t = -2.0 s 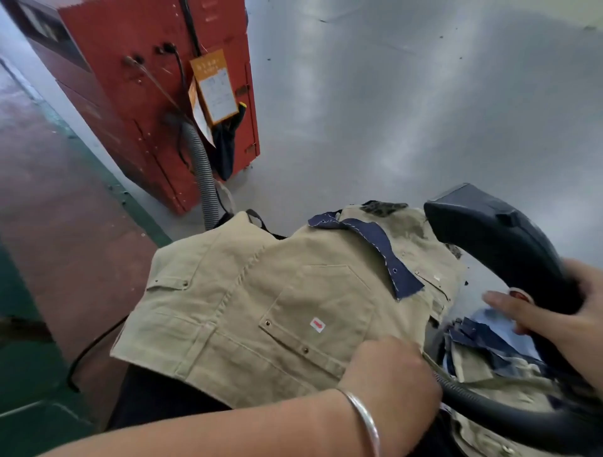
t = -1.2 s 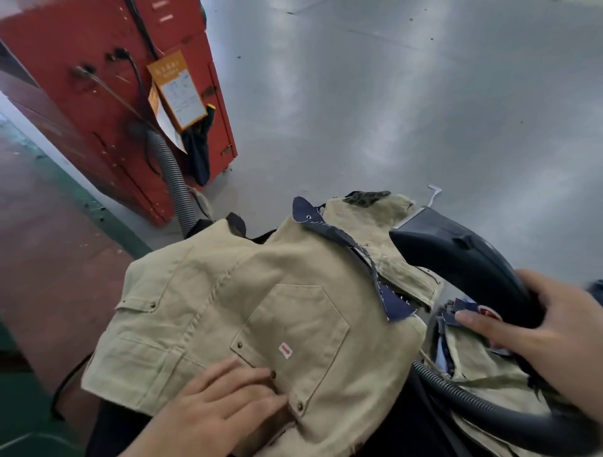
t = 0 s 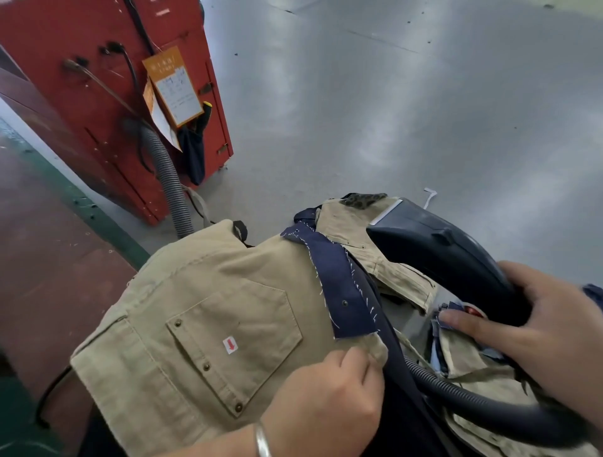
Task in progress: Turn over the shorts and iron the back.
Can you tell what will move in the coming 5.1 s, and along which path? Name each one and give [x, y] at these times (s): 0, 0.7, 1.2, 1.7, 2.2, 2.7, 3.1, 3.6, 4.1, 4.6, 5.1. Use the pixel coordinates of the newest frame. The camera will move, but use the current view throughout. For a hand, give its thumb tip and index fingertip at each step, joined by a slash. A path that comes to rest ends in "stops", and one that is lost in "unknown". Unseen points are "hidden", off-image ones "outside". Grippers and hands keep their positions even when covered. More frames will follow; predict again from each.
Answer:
khaki shorts with navy trim: [212, 316] [242, 296] [241, 300] [241, 301] [240, 302] [240, 303] [238, 303] [241, 302] stops
black handheld iron-like tool with hose: [443, 251] [463, 256] [462, 252] [408, 269] [412, 261] [396, 262] [354, 254] [342, 181] [352, 240] [348, 182] [335, 223]
left hand: [358, 367]/[363, 366] [390, 341]/[390, 334] [372, 368]/[362, 318] [367, 356]/[358, 318] [369, 363]/[356, 322] [366, 358]/[354, 319] [363, 356]/[347, 318] [371, 372]/[351, 326] [372, 367]/[353, 327] [379, 383]/[364, 335] [373, 357]/[361, 334]
right hand: [431, 318]/[463, 292] [472, 308]/[494, 280] [471, 322]/[493, 289] [405, 306]/[436, 308] [412, 325]/[449, 304] [395, 319]/[436, 308] [346, 293]/[385, 287] [339, 214]/[375, 210] [351, 277]/[396, 264] [357, 233]/[391, 212] [356, 262]/[380, 250]

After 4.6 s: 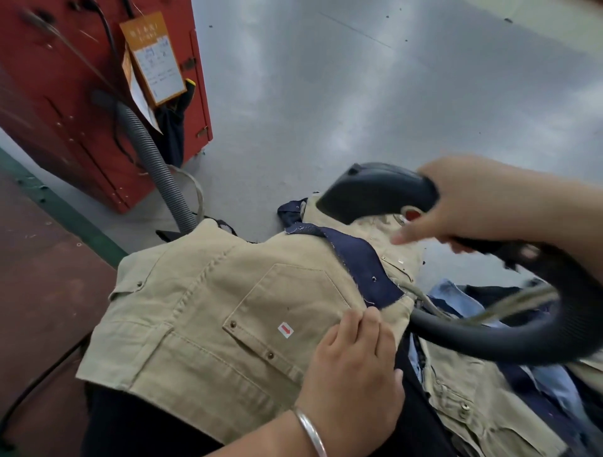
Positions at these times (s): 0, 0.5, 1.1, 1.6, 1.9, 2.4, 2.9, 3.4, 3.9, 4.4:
black handheld iron-like tool with hose: [377, 188] [354, 228] [399, 266] [360, 182] [419, 278] [357, 199] [417, 301] [400, 221] [371, 255] [434, 262]
left hand: [399, 386]/[378, 338] [395, 362]/[378, 338] [372, 339]/[375, 332] [371, 353]/[374, 340] [370, 352]/[372, 330] [370, 360]/[373, 343] [367, 362]/[369, 337] [369, 361]/[370, 333] [374, 348]/[370, 333] [372, 353]/[372, 341]
right hand: [387, 241]/[419, 221] [376, 268]/[399, 256] [445, 303]/[442, 286] [396, 219]/[405, 219] [457, 322]/[466, 305] [395, 229]/[396, 230] [446, 341]/[456, 329] [423, 268]/[430, 256] [402, 285]/[414, 278] [465, 313]/[478, 302]

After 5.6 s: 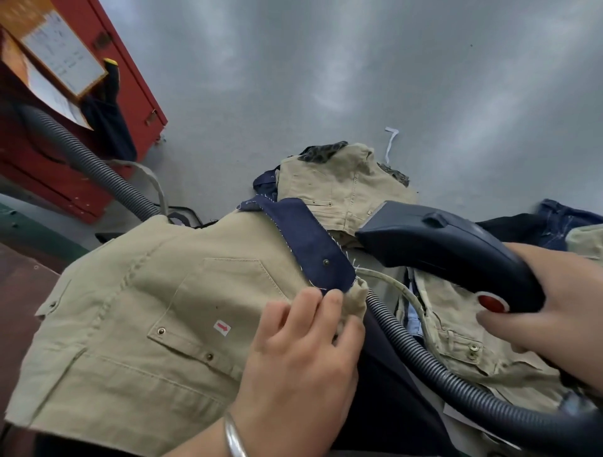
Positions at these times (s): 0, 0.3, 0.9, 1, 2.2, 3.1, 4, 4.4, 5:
khaki shorts with navy trim: [188, 307] [192, 305] [191, 307] [191, 307] [187, 306] [189, 307] [198, 329] [197, 324] [191, 321]
black handheld iron-like tool with hose: [443, 245] [450, 246] [344, 207] [358, 192] [421, 276] [388, 257] [439, 249] [349, 281] [352, 168]
left hand: [341, 348]/[344, 328] [342, 341]/[345, 324] [341, 345]/[346, 321] [342, 345]/[350, 311] [334, 348]/[350, 324] [338, 354]/[356, 335] [374, 359]/[357, 403] [373, 364]/[378, 389] [387, 407]/[363, 364]
right hand: [477, 325]/[467, 286] [487, 335]/[475, 292] [378, 249]/[378, 238] [388, 235]/[391, 224] [466, 337]/[439, 300] [427, 306]/[421, 292] [492, 338]/[460, 279] [380, 321]/[400, 303] [390, 229]/[403, 214]

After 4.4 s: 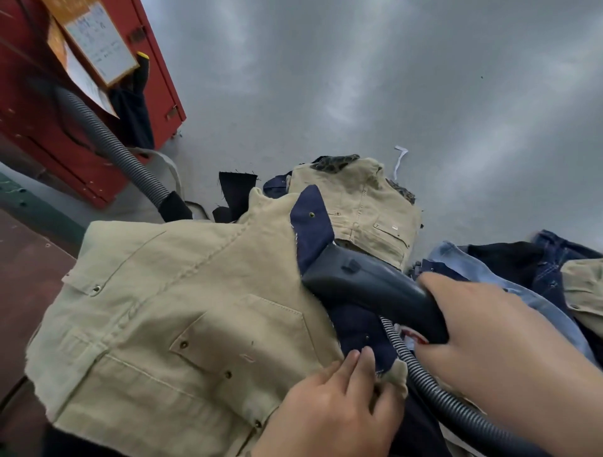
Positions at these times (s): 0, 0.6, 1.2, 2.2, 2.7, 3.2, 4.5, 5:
black handheld iron-like tool with hose: [369, 285] [383, 178] [366, 237] [363, 228] [441, 200] [369, 239] [344, 209] [408, 247]
left hand: [387, 365]/[387, 393] [400, 407]/[376, 366] [390, 409]/[350, 359] [387, 413]/[352, 353] [386, 411]/[358, 355] [383, 409]/[358, 357] [382, 401]/[357, 364] [384, 403]/[364, 365]
right hand: [396, 325]/[418, 309] [413, 239]/[428, 226] [402, 287]/[404, 276] [409, 278]/[405, 264] [471, 269]/[463, 236] [411, 285]/[407, 271] [391, 251]/[383, 238] [465, 310]/[434, 265]

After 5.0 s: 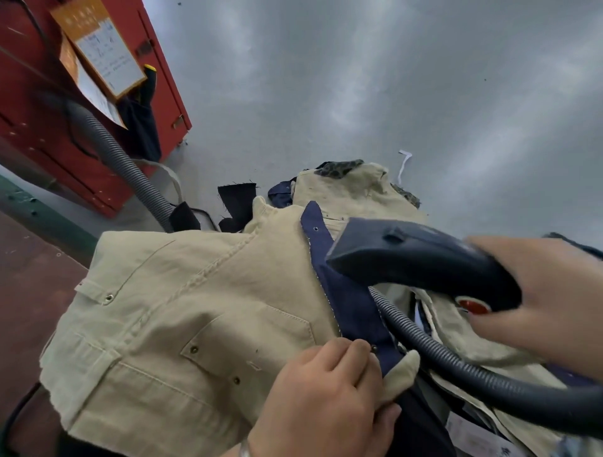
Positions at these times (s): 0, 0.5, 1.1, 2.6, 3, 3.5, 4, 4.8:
black handheld iron-like tool with hose: [415, 256] [318, 224] [393, 242] [340, 224] [340, 140] [371, 252] [336, 166] [371, 239]
left hand: [393, 413]/[372, 374] [395, 411]/[371, 380] [394, 413]/[375, 380] [395, 418]/[369, 394] [394, 423]/[371, 401] [392, 414]/[368, 392] [384, 416]/[361, 396] [390, 426]/[355, 415]
right hand: [473, 320]/[441, 274] [365, 252]/[370, 240] [441, 296]/[440, 271] [402, 258]/[403, 253] [387, 186]/[387, 174] [422, 295]/[414, 274] [376, 206]/[376, 198] [411, 279]/[411, 269]

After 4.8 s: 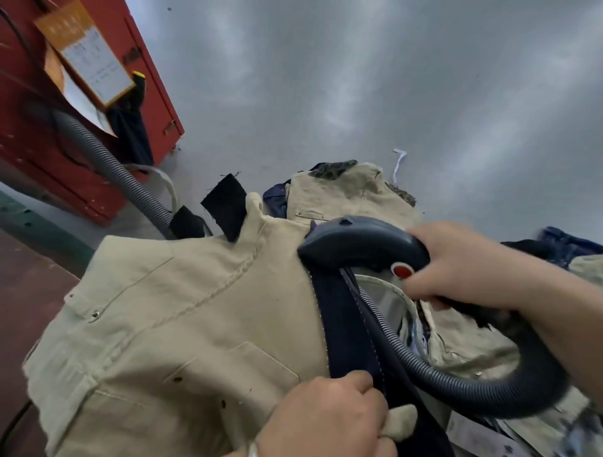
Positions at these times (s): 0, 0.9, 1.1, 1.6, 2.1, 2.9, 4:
khaki shorts with navy trim: [207, 335] [210, 330] [212, 326] [211, 325] [214, 325] [220, 322] [221, 316]
black handheld iron-like tool with hose: [362, 242] [365, 252] [329, 208] [429, 235] [356, 240] [399, 290] [421, 266]
left hand: [383, 433]/[349, 422] [365, 409]/[362, 426] [364, 404]/[363, 422] [357, 357]/[357, 374] [388, 352]/[349, 387] [363, 374]/[368, 365] [361, 355]/[372, 343]
right hand: [402, 282]/[402, 272] [405, 297]/[405, 283] [368, 241]/[367, 235] [476, 303]/[450, 261] [393, 283]/[394, 273] [441, 343]/[448, 320] [477, 340]/[472, 312]

